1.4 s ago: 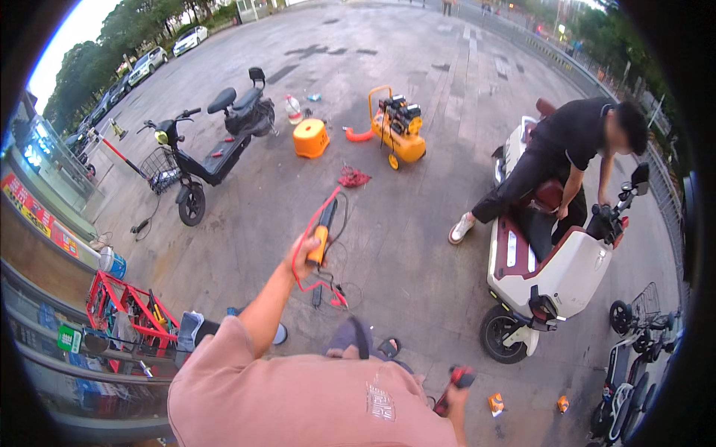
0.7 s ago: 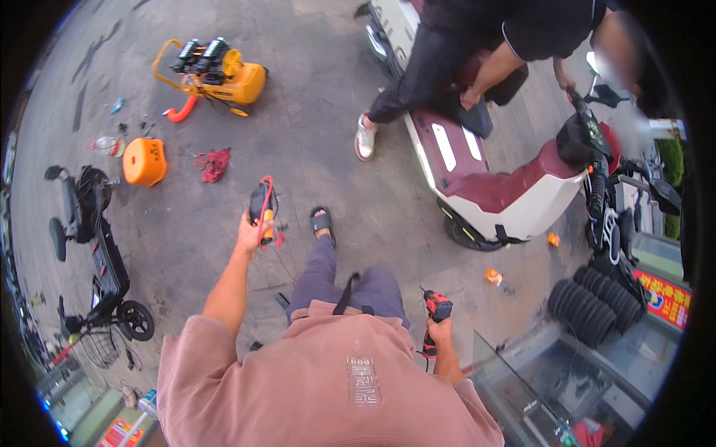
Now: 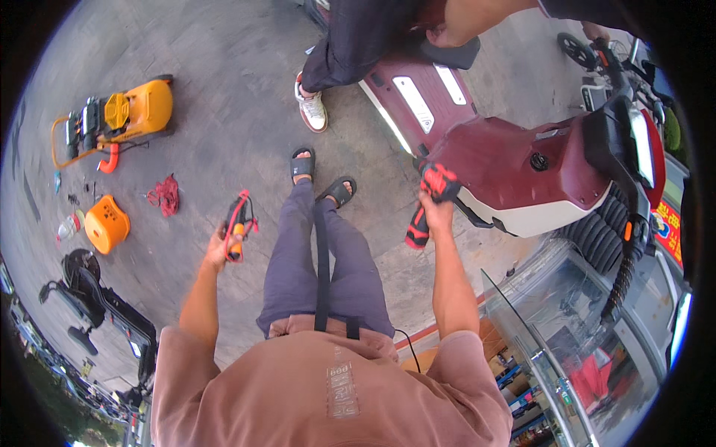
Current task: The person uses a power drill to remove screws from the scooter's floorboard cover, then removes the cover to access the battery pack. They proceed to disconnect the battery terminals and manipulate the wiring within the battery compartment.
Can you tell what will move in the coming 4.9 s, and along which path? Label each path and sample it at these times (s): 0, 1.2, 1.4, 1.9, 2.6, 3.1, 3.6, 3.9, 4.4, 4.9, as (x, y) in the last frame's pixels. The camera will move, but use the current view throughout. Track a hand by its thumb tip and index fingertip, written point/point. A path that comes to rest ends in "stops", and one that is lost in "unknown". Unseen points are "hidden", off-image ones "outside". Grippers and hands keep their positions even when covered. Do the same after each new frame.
red and black cordless drill: (433, 192) (426, 114) (427, 115) (425, 112) (418, 100) (418, 101) (421, 99) (422, 98) (432, 112) (424, 141)
yellow battery tester with clamp leads: (236, 227) (304, 249) (303, 248) (307, 247) (311, 246) (310, 246) (307, 246) (301, 243) (254, 198) (261, 104)
left hand: (239, 235)/(227, 221) (308, 264)/(289, 253) (308, 264)/(290, 253) (310, 262)/(292, 251) (314, 261)/(299, 250) (315, 260)/(300, 250) (312, 259)/(295, 249) (305, 257)/(289, 249) (261, 212)/(238, 202) (268, 122)/(243, 105)
right hand: (423, 190)/(425, 185) (415, 117)/(417, 112) (416, 118)/(417, 113) (416, 119)/(417, 115) (409, 107)/(411, 110) (409, 108)/(411, 110) (411, 105)/(415, 109) (411, 104)/(413, 107) (421, 114)/(422, 114) (413, 143)/(413, 139)

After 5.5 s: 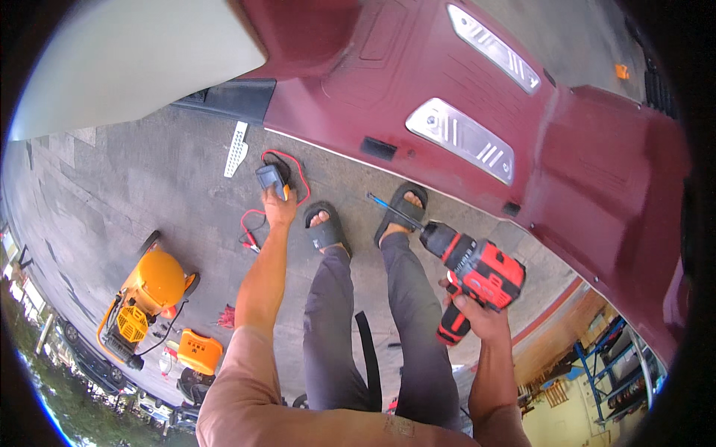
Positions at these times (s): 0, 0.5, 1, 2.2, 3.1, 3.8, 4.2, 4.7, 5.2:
red and black cordless drill: (475, 275) (516, 305) (549, 50) (526, 21) (581, 63) (600, 127) (588, 174) (576, 199) (541, 59)
left hand: (297, 191)/(272, 179) (358, 200)/(372, 191) (393, 273)/(403, 275) (394, 173)/(409, 177) (444, 17)/(440, 23) (444, 6)/(441, 11) (441, 15)/(436, 14) (436, 9)/(426, 8) (431, 18)/(420, 13)
right hand: (455, 298)/(454, 275) (493, 333)/(497, 308) (533, 53)/(533, 51) (528, 36)/(529, 38) (569, 73)/(567, 45) (585, 123)/(586, 123) (571, 171)/(574, 166) (558, 201)/(562, 188) (522, 62)/(522, 60)

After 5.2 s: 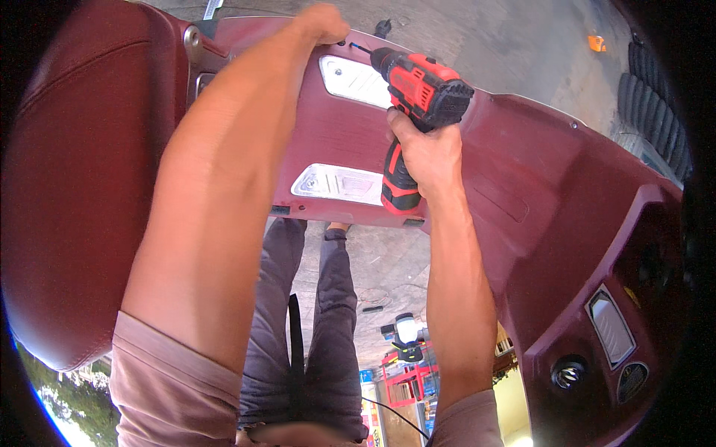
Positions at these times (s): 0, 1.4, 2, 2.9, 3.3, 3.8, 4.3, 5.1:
red and black cordless drill: (421, 103) (404, 100) (406, 63) (449, 147) (433, 239) (450, 247) (433, 282) (421, 286)
small dark screw: (341, 42) hidden hidden hidden hidden (350, 77) (338, 251) (352, 269)
left hand: (337, 40)/(328, 32) (338, 37)/(333, 35) (345, 39)/(332, 35) (340, 41)/(330, 36) (343, 39)/(329, 34) (351, 72)/(354, 76) (343, 258)/(339, 254) (351, 257)/(354, 265)
right hand: (393, 116)/(397, 110) (391, 127)/(392, 105) (400, 93)/(408, 72) (428, 171)/(431, 140) (410, 258)/(421, 235) (426, 253)/(438, 241) (412, 287)/(423, 275) (403, 290)/(413, 284)

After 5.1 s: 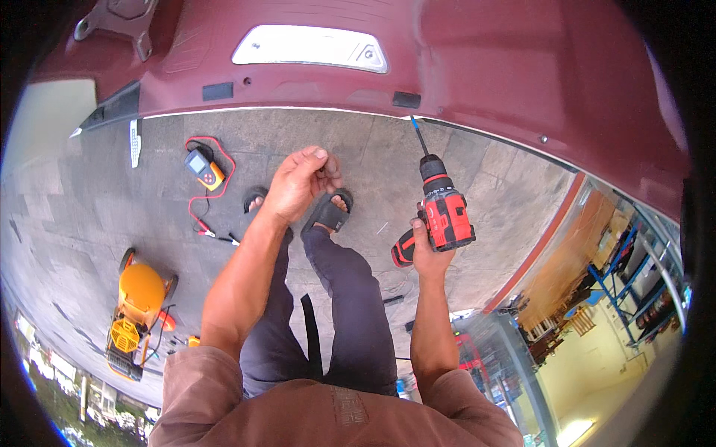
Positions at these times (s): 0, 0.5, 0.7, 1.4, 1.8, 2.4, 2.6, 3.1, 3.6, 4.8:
red and black cordless drill: (441, 217) (348, 223) (323, 187) (313, 171) (325, 183) stops
left hand: (323, 151)/(332, 167) (290, 165)/(295, 163) (278, 154)/(279, 150) (282, 121)/(291, 102) (294, 115)/(300, 94) (256, 122)/(260, 124) (259, 213)/(251, 211) (362, 300)/(367, 269) (353, 382)/(361, 370) (298, 417)/(298, 408)
right hand: (417, 220)/(429, 206) (336, 230)/(363, 208) (325, 206)/(334, 179) (321, 170)/(329, 149) (335, 147)/(338, 124) (398, 297)/(408, 285) (350, 357)/(351, 351) (269, 372)/(263, 364) (266, 385)/(262, 380) (293, 389)/(289, 385)

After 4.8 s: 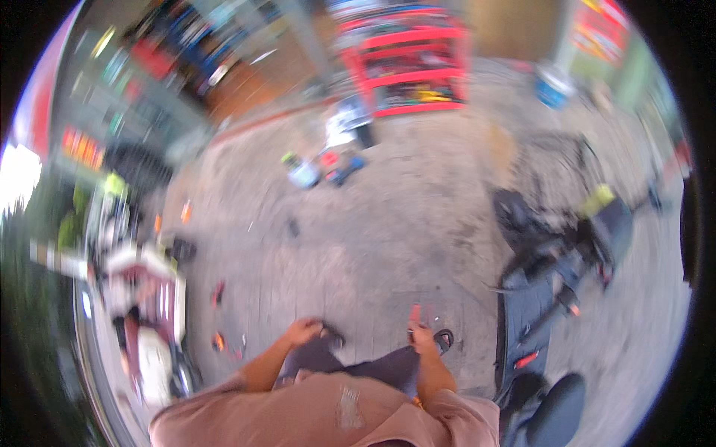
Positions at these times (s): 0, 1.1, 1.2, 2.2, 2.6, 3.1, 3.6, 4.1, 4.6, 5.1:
red-handled pry tool: (415, 320) (174, 294) (172, 297) (182, 302) (185, 305) (187, 306) (191, 306) (183, 304) (190, 305) (193, 306)
left hand: (322, 328)/(323, 325) (203, 325)/(209, 325) (193, 318)/(198, 317) (184, 306)/(185, 305) stops
right hand: (410, 320)/(409, 326) (183, 294)/(181, 291) (181, 297)/(178, 294) (185, 302)/(182, 299) (188, 306)/(186, 302) (191, 308)/(190, 304) (195, 308)/(193, 304) (185, 304)/(186, 302) (192, 307)/(189, 302) (193, 308)/(190, 305)

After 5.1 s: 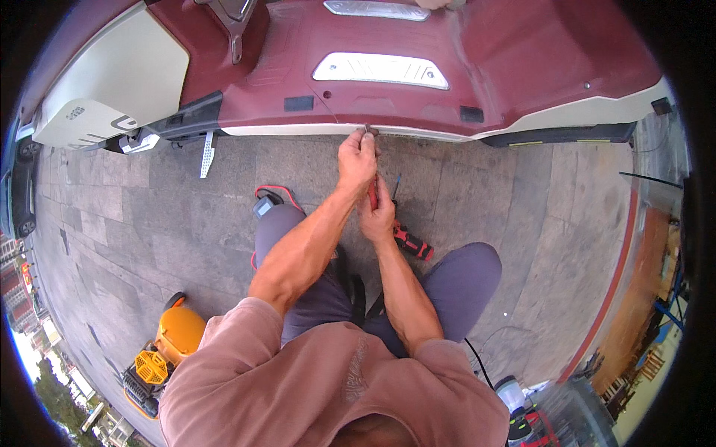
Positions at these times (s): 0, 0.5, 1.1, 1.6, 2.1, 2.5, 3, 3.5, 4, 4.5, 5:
maroon floorboard cover with silver plates: (379, 40) (379, 36) (383, 37) (372, 40) (382, 47) (388, 49) (382, 50) (380, 44) (379, 40) (383, 34) (416, 26)
red-handled pry tool: (373, 192) (390, 173) (518, 213) (495, 232) (478, 245) (478, 245) (478, 245) (478, 245) (478, 245) (478, 245) hidden
left hand: (370, 132)/(379, 132) (352, 108)/(364, 108) (332, 81)/(335, 85) (311, 30)/(312, 42) (333, 22)/(314, 33) (336, 24)/(335, 36) (338, 25)/(337, 33) (336, 15)/(340, 20) (342, 24)/(345, 27) (337, 4)/(344, 9) (374, 7)/(340, 13)
right hand: (364, 193)/(376, 169) (387, 189)/(396, 161) (505, 229)/(503, 217) (467, 239)/(467, 239) (516, 177)/(516, 169) (373, 16)/(372, 13) outside/(317, 4) (305, 17)/(324, 17) outside/(337, 2) outside outside

